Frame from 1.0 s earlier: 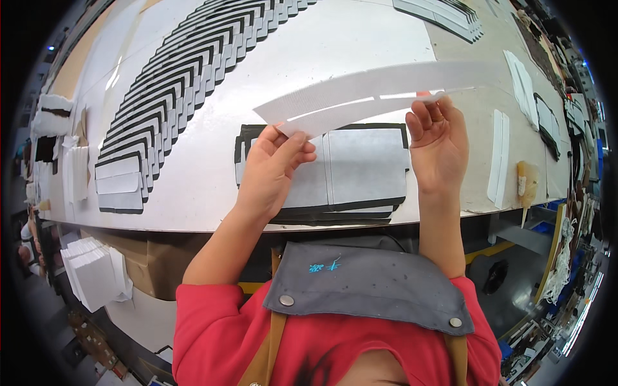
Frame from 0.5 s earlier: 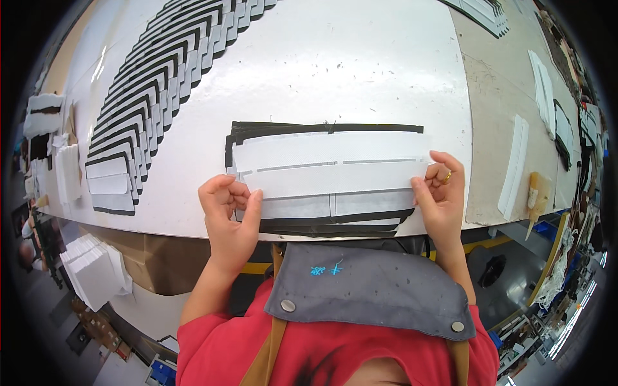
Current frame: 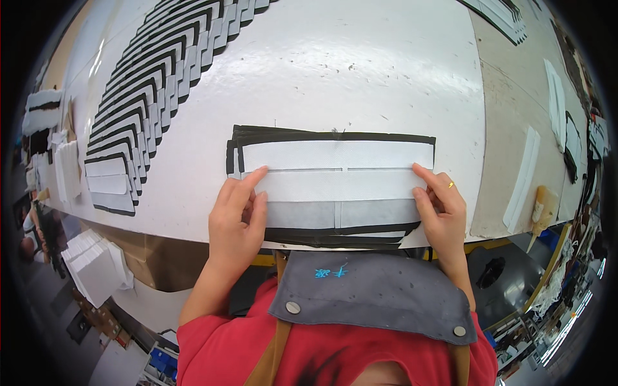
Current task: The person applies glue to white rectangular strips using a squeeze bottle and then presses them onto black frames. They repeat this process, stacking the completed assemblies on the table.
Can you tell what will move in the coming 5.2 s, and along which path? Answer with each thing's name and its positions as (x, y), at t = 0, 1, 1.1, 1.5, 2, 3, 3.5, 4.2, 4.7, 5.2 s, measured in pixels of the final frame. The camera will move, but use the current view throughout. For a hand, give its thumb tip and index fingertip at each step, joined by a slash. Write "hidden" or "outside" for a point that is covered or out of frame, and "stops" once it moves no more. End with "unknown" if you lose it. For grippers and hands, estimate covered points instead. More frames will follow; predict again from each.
white slotted strip: (340, 171) (343, 169) (344, 169) (341, 169) (351, 169) (358, 168) (350, 168) (344, 168) (348, 172) (346, 160)
black-framed grey panel: (338, 205) (338, 205) (338, 205) (338, 205) (338, 205) (338, 205) (338, 205) (338, 205) (342, 202) (338, 189)
left hand: (259, 199)/(265, 169) (258, 198)/(262, 169) (256, 196)/(261, 169) (312, 181)/(317, 171) (328, 192)/(337, 187) (332, 192)/(346, 180) (323, 191)/(336, 184) (309, 194)/(328, 176) (281, 173)/(274, 146) (250, 146)/(236, 109)
right hand: (416, 192)/(414, 167) (414, 192)/(414, 161) (414, 191)/(414, 159) (405, 147)/(405, 132) (363, 145)/(363, 142) (379, 152)/(364, 132) (403, 180)/(395, 166) (379, 147)/(376, 136) (369, 149)/(372, 148) (406, 156)/(413, 144)

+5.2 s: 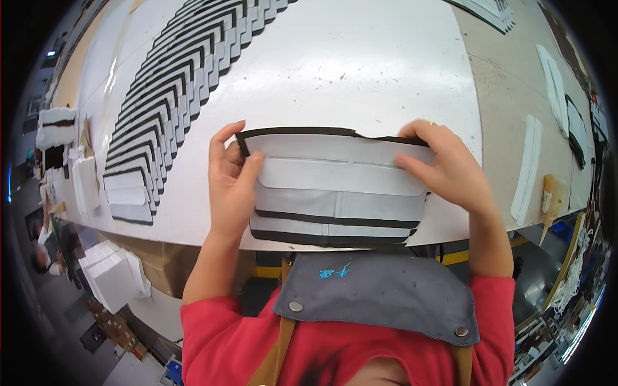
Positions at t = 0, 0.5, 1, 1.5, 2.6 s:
white slotted strip: (343, 162) (436, 11) outside outside outside
black-framed grey panel: (340, 191) (434, 28) (448, 3) (449, 3) outside
left hand: (257, 156)/(243, 123) outside outside outside (324, 119)/(332, 103)
right hand: (404, 155)/(409, 143) (506, 33)/(500, 37) (488, 9)/(490, 15) (487, 9)/(488, 9) (533, 110)/(531, 108)

